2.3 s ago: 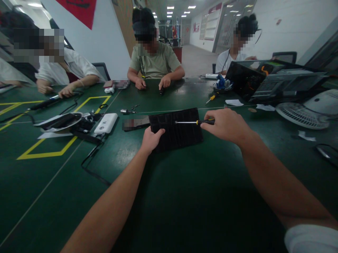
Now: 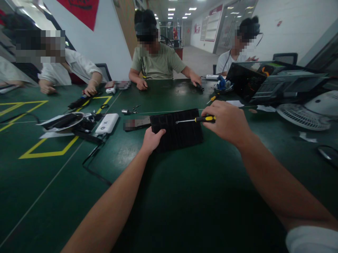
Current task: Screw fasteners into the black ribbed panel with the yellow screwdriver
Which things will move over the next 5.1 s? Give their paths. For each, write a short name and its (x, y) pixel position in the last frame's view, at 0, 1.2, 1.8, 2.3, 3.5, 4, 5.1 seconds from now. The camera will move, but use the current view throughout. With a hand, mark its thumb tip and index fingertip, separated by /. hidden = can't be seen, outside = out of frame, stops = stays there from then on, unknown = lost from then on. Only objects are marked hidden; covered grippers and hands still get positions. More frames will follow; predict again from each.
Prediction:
right hand: (206, 120)/(203, 118) (202, 123)/(204, 124) (206, 121)/(206, 118) (205, 118)/(205, 115) (199, 124)/(195, 120) (198, 124)/(196, 122) (197, 123)/(198, 121)

